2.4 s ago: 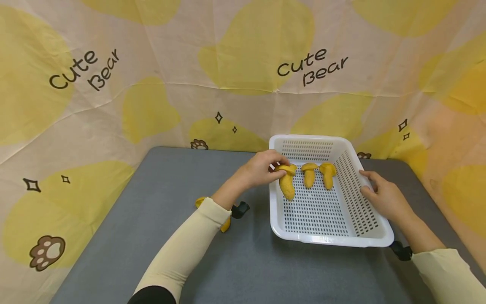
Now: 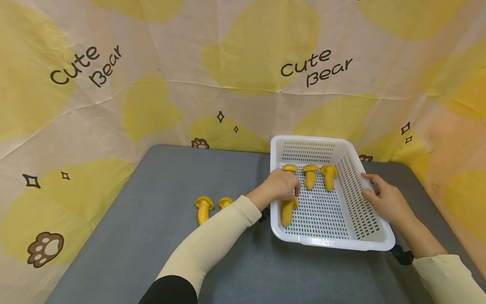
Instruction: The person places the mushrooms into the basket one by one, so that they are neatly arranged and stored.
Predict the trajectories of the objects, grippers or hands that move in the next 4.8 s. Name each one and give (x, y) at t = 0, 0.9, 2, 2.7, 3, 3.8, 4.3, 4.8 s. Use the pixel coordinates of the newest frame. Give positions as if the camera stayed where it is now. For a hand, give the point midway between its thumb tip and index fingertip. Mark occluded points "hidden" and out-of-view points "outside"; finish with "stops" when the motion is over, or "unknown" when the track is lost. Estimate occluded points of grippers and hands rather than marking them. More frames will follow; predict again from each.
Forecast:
yellow mushroom: (226, 203) (226, 203) (226, 203) (226, 203) (226, 203) (228, 220) (227, 220) (231, 220)
left hand: (291, 199) (293, 196) (281, 193) (252, 195) (242, 200) (234, 207) (232, 207) (237, 203)

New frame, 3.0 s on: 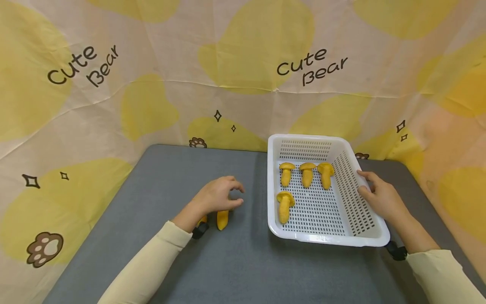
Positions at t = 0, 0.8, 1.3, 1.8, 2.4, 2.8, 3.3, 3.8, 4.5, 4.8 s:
yellow mushroom: (222, 216) (223, 214) (222, 214) (227, 212) (234, 200) (245, 189) (273, 187) (296, 193) (304, 201) (302, 204)
left hand: (240, 198) (231, 205) (230, 205) (235, 201) (240, 189) (252, 178) (276, 173) (300, 181) (309, 192) (308, 195)

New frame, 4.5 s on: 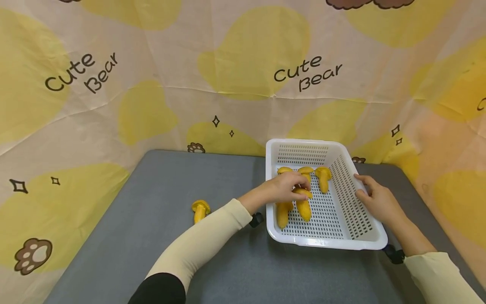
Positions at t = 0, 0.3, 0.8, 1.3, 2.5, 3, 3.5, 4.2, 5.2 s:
yellow mushroom: (303, 204) (301, 208) (303, 210) (306, 213) (308, 218) stops
left hand: (307, 196) (306, 199) (308, 201) (310, 203) (309, 207) (312, 203) (312, 185) (280, 188) (228, 190)

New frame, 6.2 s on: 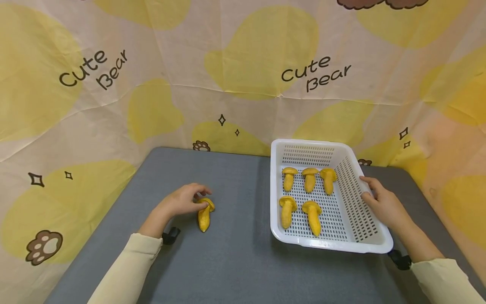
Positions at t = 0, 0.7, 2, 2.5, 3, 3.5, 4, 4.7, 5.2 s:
yellow mushroom: (204, 215) (204, 214) (231, 197) (245, 190) (263, 181) (291, 178) (318, 185) (333, 204) (338, 214)
left hand: (205, 201) (205, 202) (229, 186) (243, 179) (263, 170) (292, 166) (320, 174) (334, 193) (339, 204)

